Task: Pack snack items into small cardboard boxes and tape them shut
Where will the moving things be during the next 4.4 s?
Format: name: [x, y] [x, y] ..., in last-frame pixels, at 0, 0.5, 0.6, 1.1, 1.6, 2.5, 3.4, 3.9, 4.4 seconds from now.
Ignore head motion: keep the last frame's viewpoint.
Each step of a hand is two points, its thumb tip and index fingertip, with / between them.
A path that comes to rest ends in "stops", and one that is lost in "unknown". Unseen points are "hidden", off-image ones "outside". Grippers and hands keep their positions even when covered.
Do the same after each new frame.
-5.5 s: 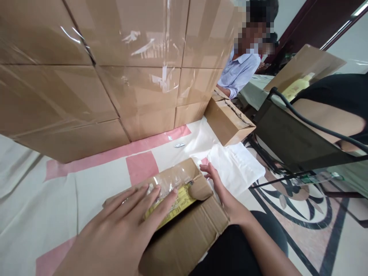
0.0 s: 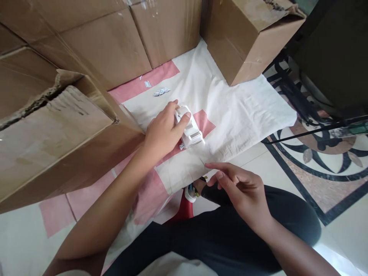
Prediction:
white tape dispenser: [189, 128] [191, 131] [191, 131] [190, 130] [188, 130] [188, 130] [186, 129] [184, 129] [182, 132]
left hand: [187, 116]/[184, 111] [190, 113]/[184, 116] [191, 114]/[185, 117] [193, 118]/[186, 117] [196, 119]/[184, 117] [189, 112]/[184, 111] stops
right hand: [218, 174]/[234, 197] [215, 167]/[229, 189] [215, 166]/[230, 189] [213, 162]/[227, 185] [210, 158]/[224, 178] [201, 148]/[215, 164] [195, 144]/[203, 159] [192, 143]/[200, 154] [190, 153]/[200, 162]

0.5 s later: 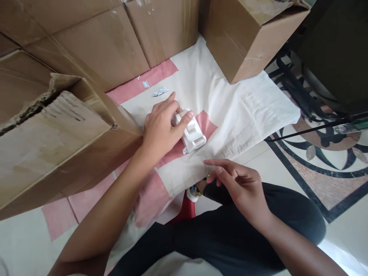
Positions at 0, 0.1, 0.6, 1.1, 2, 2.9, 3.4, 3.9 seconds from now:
white tape dispenser: [191, 132] [192, 133] [190, 132] [188, 132] [187, 131] [186, 131] [184, 130] [182, 134]
left hand: [190, 114]/[184, 116] [190, 115]/[185, 117] [193, 119]/[186, 118] [196, 119]/[183, 118] [189, 113]/[183, 112] stops
right hand: [216, 169]/[231, 191] [216, 168]/[233, 191] [215, 164]/[229, 187] [212, 160]/[226, 180] [201, 150]/[216, 166] [195, 145]/[204, 161] [193, 144]/[201, 156] [190, 155]/[201, 164]

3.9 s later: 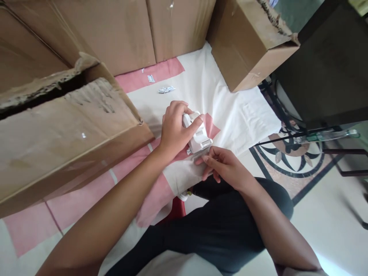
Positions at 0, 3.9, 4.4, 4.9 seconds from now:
long cardboard box with glossy tape: [63, 138] [22, 171] [22, 182] [301, 93]
right hand: [201, 155]/[208, 164] [69, 148]/[30, 88] outside [313, 182]/[306, 119]

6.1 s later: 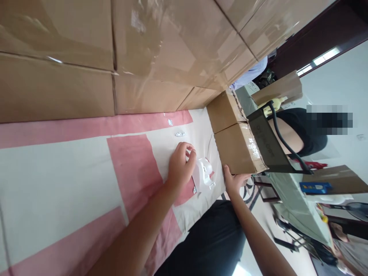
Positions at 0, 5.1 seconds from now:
right hand: [224, 166]/[245, 167] [117, 245]/[87, 225]

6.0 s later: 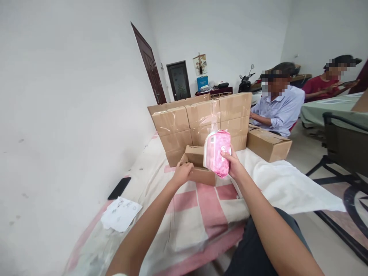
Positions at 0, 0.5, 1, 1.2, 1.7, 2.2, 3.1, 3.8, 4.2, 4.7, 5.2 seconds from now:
white tape dispenser: [242, 186] [242, 186] [242, 186] [242, 186] [242, 186] [242, 186] [242, 186] [242, 184] [238, 180] [234, 179] [234, 180]
small brown cardboard box: [197, 167] [199, 195] [197, 193] [197, 192] [195, 196] [197, 197] [191, 185] stops
pink and white pouch: [218, 153] [187, 181] [189, 191] [189, 191] [193, 196] hidden hidden hidden hidden hidden hidden
left hand: [192, 173]/[194, 170] [193, 204]/[190, 201] [191, 203]/[191, 203] [191, 204]/[192, 203] [191, 208]/[183, 209] [189, 206]/[185, 184] [196, 197]/[201, 187] [251, 195]/[233, 169] [245, 189]/[231, 168] [242, 187]/[228, 168] [242, 187]/[229, 169]
right hand: [219, 153]/[220, 143] [197, 190]/[186, 177] [198, 193]/[189, 188] [197, 196]/[191, 191] [209, 172]/[208, 173] [203, 174]/[208, 185] [244, 164]/[243, 171] [244, 164]/[246, 167] [241, 168]/[244, 168] [241, 184]/[236, 172] [240, 186]/[237, 176]

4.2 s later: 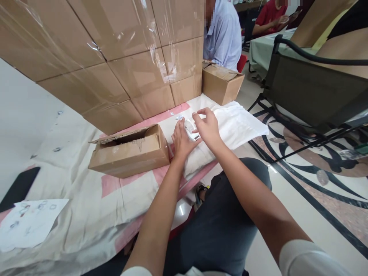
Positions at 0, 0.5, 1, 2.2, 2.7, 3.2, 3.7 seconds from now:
left hand: [199, 137]/[183, 118] [197, 137]/[180, 119] [197, 137]/[182, 119] [194, 137]/[184, 121] [195, 143]/[183, 128] [189, 136]/[180, 129] [187, 135]/[179, 128]
right hand: [194, 115]/[196, 114] [195, 134]/[190, 122] [195, 136]/[191, 126] unknown

